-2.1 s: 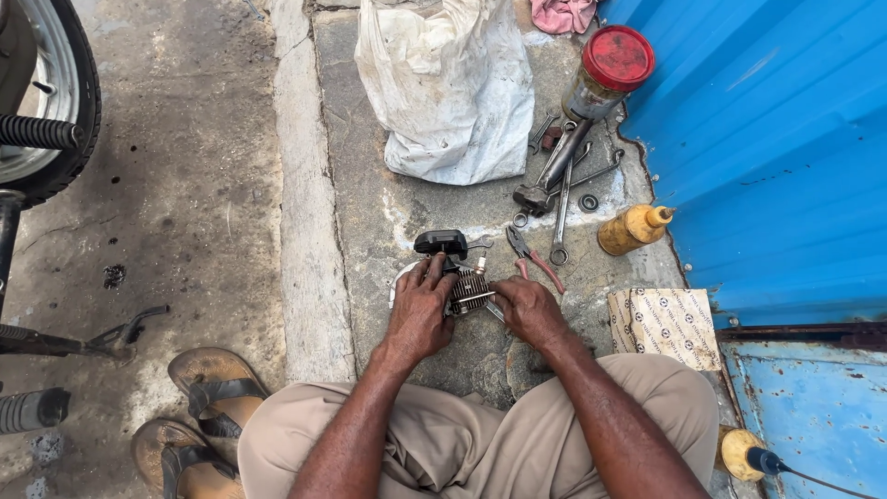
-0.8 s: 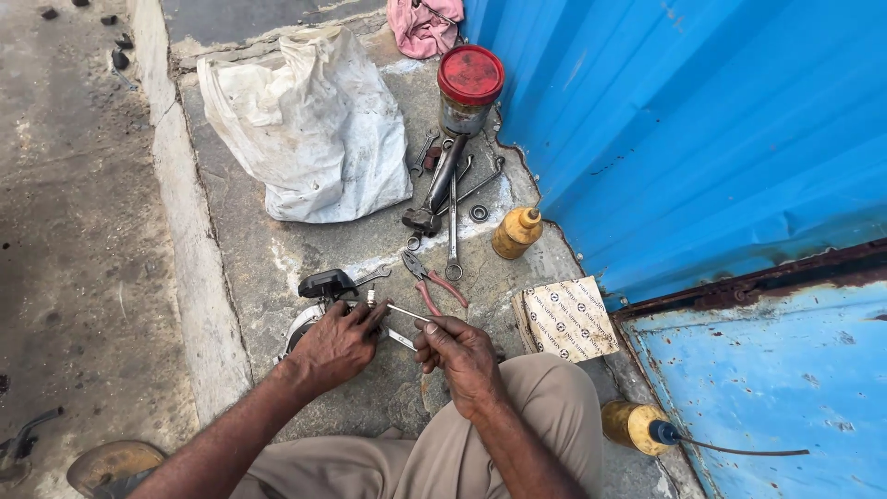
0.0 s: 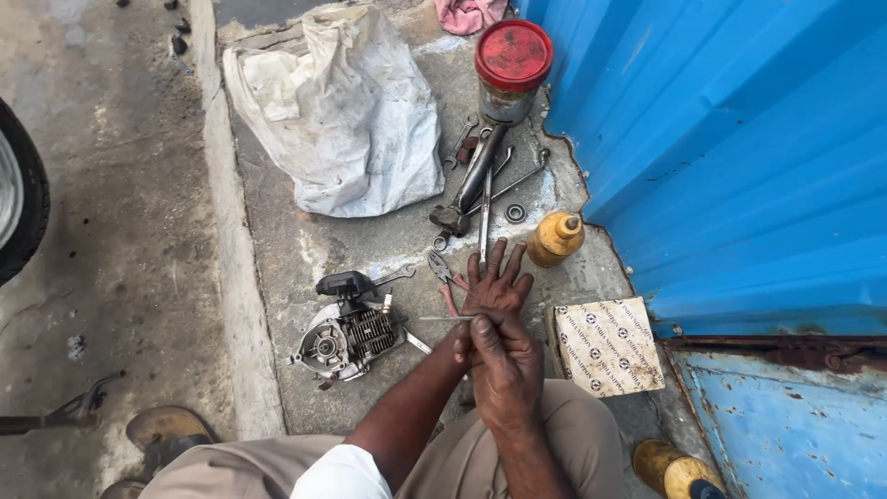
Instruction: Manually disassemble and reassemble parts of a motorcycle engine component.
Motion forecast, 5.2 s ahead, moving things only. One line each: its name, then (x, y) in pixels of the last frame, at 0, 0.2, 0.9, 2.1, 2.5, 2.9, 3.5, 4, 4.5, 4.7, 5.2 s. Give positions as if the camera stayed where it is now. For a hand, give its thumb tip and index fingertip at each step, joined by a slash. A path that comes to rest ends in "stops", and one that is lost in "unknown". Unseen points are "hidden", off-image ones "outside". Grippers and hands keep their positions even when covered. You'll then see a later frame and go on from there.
small finned engine block: (349, 335) (349, 335) (321, 324) stops
thin silver Allen key: (448, 319) (450, 297) (365, 306) (361, 313) (364, 313) (362, 312) (357, 313) (366, 314) stops
left hand: (519, 296)/(519, 284) (454, 331)/(464, 313) (351, 364)/(314, 312) (346, 350)/(336, 315) (351, 352)/(336, 308) stops
right hand: (480, 324)/(465, 315) (482, 309)/(473, 298) (379, 309)/(385, 306) (377, 327)/(376, 308) (378, 304)/(380, 302) (375, 300)/(378, 302) (366, 304)/(368, 305) (379, 302)/(385, 298) stops

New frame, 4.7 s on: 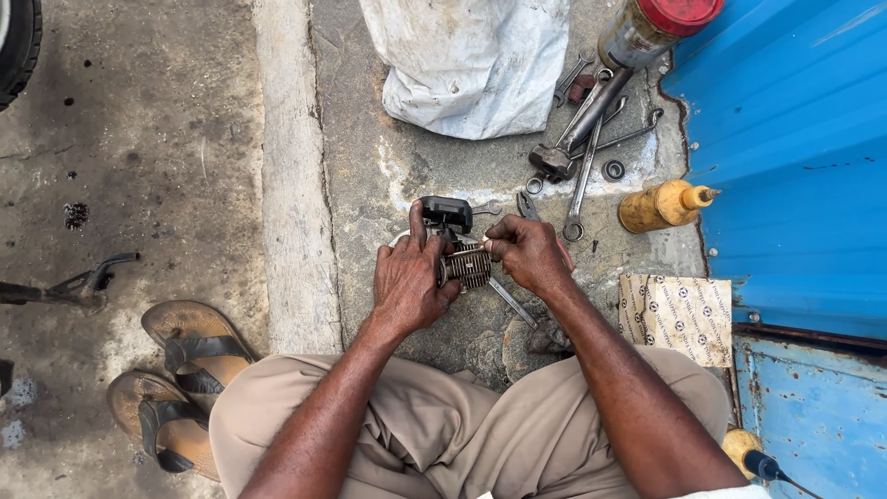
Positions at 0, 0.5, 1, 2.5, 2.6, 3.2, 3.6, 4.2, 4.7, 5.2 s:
small finned engine block: (452, 256) (452, 255) (445, 258) (420, 262) stops
silver double-ended ring wrench: (511, 302) (511, 302) (511, 302) (515, 274) (523, 270) (499, 271) (498, 266) (499, 260) (533, 229) (530, 178)
left hand: (452, 293)/(443, 243) (453, 293)/(447, 243) (463, 278)/(456, 246) (474, 241)/(458, 238) (473, 241)/(459, 239) (472, 228)/(459, 232) (469, 226)/(457, 233) (468, 224)/(453, 230) (469, 225)/(461, 230) (470, 232)/(459, 232)
right hand: (489, 244)/(490, 239) (488, 246)/(489, 243) (485, 243)/(485, 237) (512, 282)/(523, 274) (519, 261)/(523, 256) (496, 268)/(494, 242) (493, 262)/(489, 239) (492, 256)/(488, 234) (525, 229)/(528, 212) (529, 172)/(552, 148)

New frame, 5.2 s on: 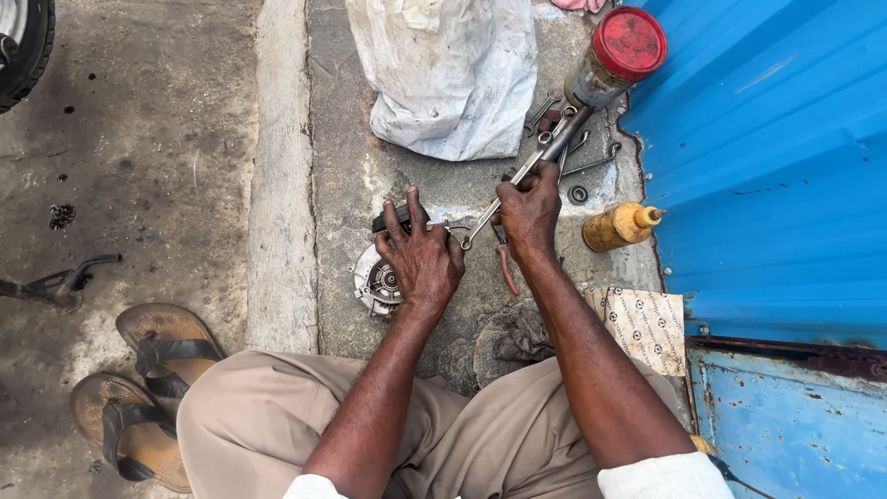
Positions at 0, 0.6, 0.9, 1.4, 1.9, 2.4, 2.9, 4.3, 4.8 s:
small finned engine block: (401, 269) (397, 267) (398, 268) (398, 268) (400, 269) (399, 265) (418, 262) (412, 262) (406, 264)
silver double-ended ring wrench: (504, 191) (500, 206) (506, 242) (505, 251) (486, 271) (464, 283) (457, 296) (478, 289) (468, 282)
left hand: (450, 242)/(440, 242) (448, 243)/(436, 242) (447, 243)/(435, 243) (449, 245)/(436, 243) (450, 248)/(438, 244) (448, 248)/(437, 242) (435, 246)/(438, 232) (435, 242)/(432, 240) (421, 247)/(421, 248)
right hand: (504, 187)/(524, 167) (495, 199)/(511, 191) (518, 241)/(525, 240) (532, 266)/(541, 259) (508, 288)/(507, 269) (471, 259)/(460, 255) (462, 249)/(459, 245) (458, 243)/(452, 233) (454, 248)/(448, 233)

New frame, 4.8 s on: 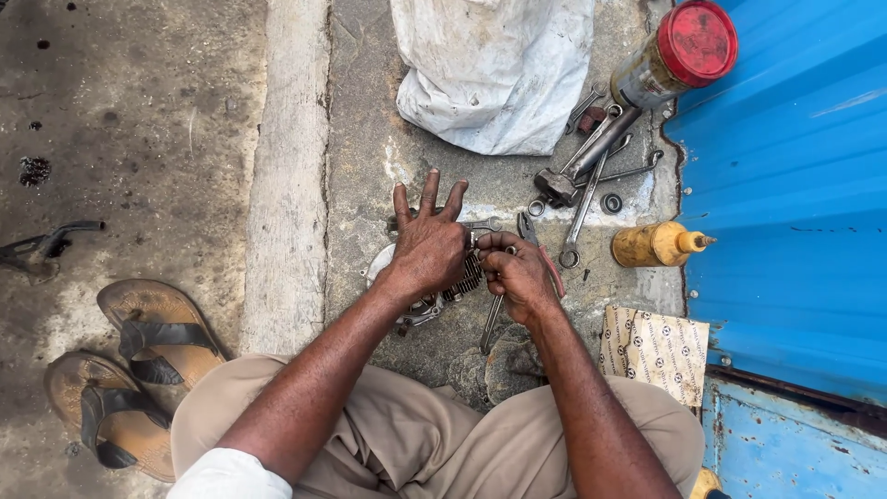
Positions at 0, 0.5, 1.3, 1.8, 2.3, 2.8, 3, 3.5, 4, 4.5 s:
silver double-ended ring wrench: (498, 301) (520, 297) (520, 290) (506, 293) (512, 296) (517, 290) (511, 291) hidden hidden hidden
left hand: (451, 257)/(450, 258) (446, 257)/(449, 257) (449, 257)/(450, 253) (455, 257)/(454, 252) (464, 270)/(451, 240) (465, 269)/(454, 239) (463, 268)/(452, 241) (468, 270)/(470, 221) stops
right hand: (486, 262)/(480, 244) (526, 240)/(500, 256) (489, 240)/(483, 240) (484, 243)/(484, 233) (487, 237)/(482, 231) (485, 242)/(480, 242) (482, 242)/(484, 236) (481, 242)/(483, 234) (482, 239)/(483, 232) (480, 234)/(479, 228)

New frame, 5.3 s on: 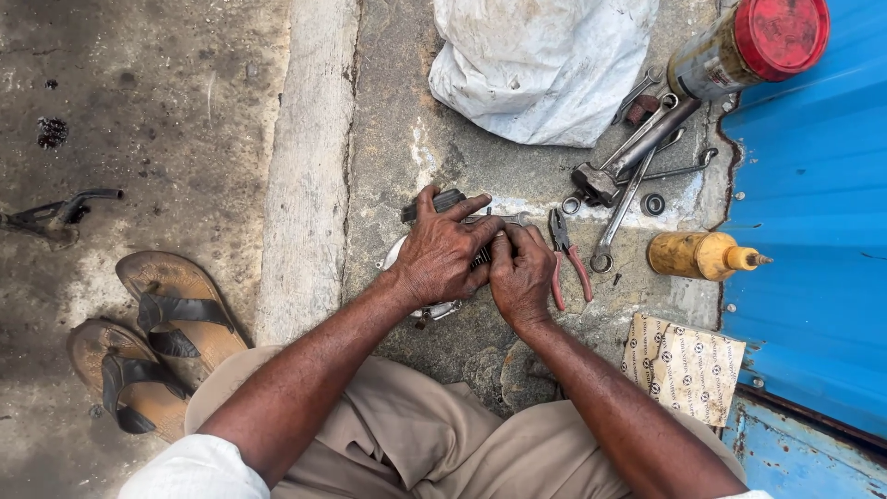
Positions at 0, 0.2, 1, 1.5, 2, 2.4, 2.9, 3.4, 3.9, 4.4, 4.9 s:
small finned engine block: (441, 262) (442, 264) (452, 255) (443, 255) (445, 266) (444, 278) (461, 289) (476, 283) (478, 289) stops
silver double-ended ring wrench: hidden hidden hidden hidden (516, 302) (526, 350) stops
left hand: (484, 267)/(497, 222) (486, 269)/(499, 224) (486, 267)/(499, 226) (480, 271)/(492, 221) (481, 275)/(466, 244) (483, 289)/(468, 259) (487, 328)/(513, 258) (478, 327)/(463, 214) (481, 323)/(467, 213) stops
right hand: (500, 234)/(497, 234) (499, 235)/(496, 235) (503, 237)/(497, 239) (501, 241)/(496, 241) (502, 240)/(498, 230) (537, 262)/(536, 268) (511, 286)/(516, 293) (517, 306)/(510, 295) (523, 300)/(516, 291) (514, 295)/(519, 288) (521, 295)/(519, 283)

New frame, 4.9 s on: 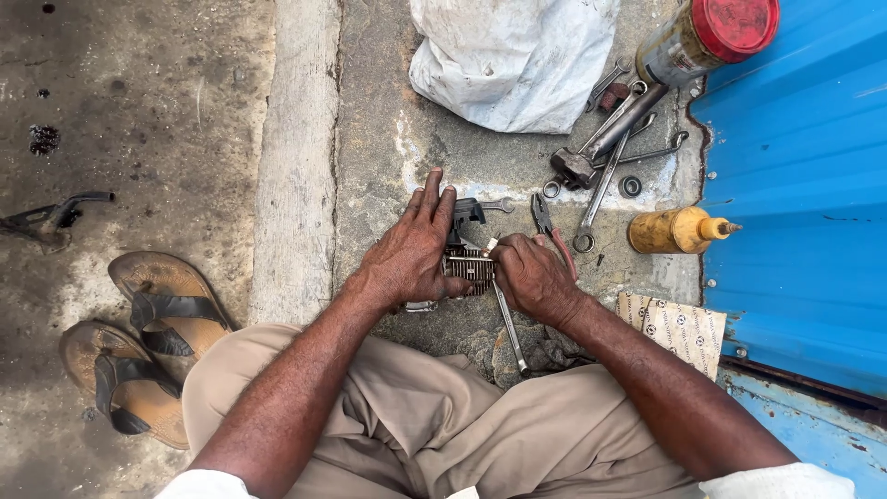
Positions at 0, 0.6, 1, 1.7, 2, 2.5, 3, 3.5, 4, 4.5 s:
left hand: (466, 293)/(443, 188) (458, 298)/(446, 194) (453, 309)/(467, 213) (455, 284)/(458, 264) (437, 284)/(457, 263) (436, 293)/(454, 262) (438, 293)/(457, 264) (439, 292)/(456, 262) (447, 302)/(448, 270) (461, 289)/(449, 275)
right hand: (499, 268)/(497, 255) (497, 277)/(493, 265) (489, 282)/(494, 277) (493, 272)/(488, 262) (494, 265)/(493, 248) (493, 270)/(491, 268) (490, 269)/(492, 260) (490, 264)/(491, 255) (490, 296)/(493, 290) (502, 260)/(499, 263)

